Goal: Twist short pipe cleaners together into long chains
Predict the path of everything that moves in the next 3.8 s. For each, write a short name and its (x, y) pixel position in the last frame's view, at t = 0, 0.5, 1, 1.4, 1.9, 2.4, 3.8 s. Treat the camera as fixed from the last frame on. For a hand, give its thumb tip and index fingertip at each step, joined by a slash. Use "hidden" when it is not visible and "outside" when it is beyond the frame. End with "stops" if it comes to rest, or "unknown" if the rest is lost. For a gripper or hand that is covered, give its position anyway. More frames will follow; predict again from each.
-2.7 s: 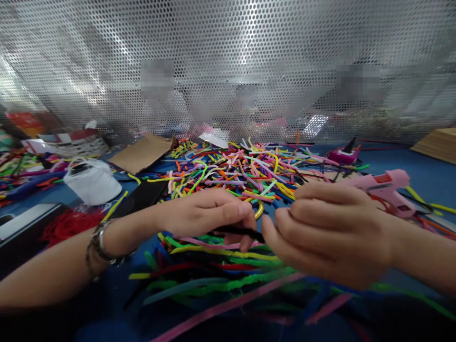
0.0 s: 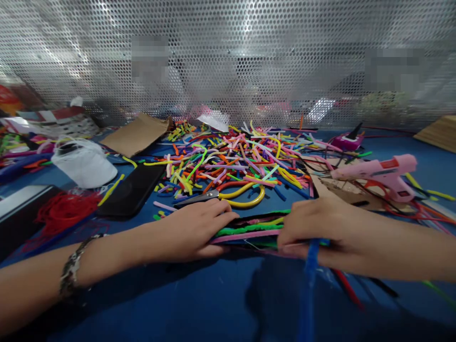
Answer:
bundle of long multicolored pipe cleaner chains: (251, 234) (260, 238) (244, 235) stops
long blue pipe cleaner chain: (309, 280) (238, 191) (264, 162) (237, 228) stops
thin white thread: hidden (262, 206) (238, 184) hidden hidden hidden hidden
left hand: (223, 249)/(238, 223) (249, 264)/(254, 209) (244, 146)/(241, 179) (203, 90)/(204, 87) (231, 162)/(231, 160) (217, 165)/(216, 171) (201, 146)/(206, 153)
right hand: (290, 248)/(282, 262) (274, 193)/(268, 204) (295, 166)/(279, 167) (269, 233)/(252, 221) (280, 230)/(292, 241) unknown

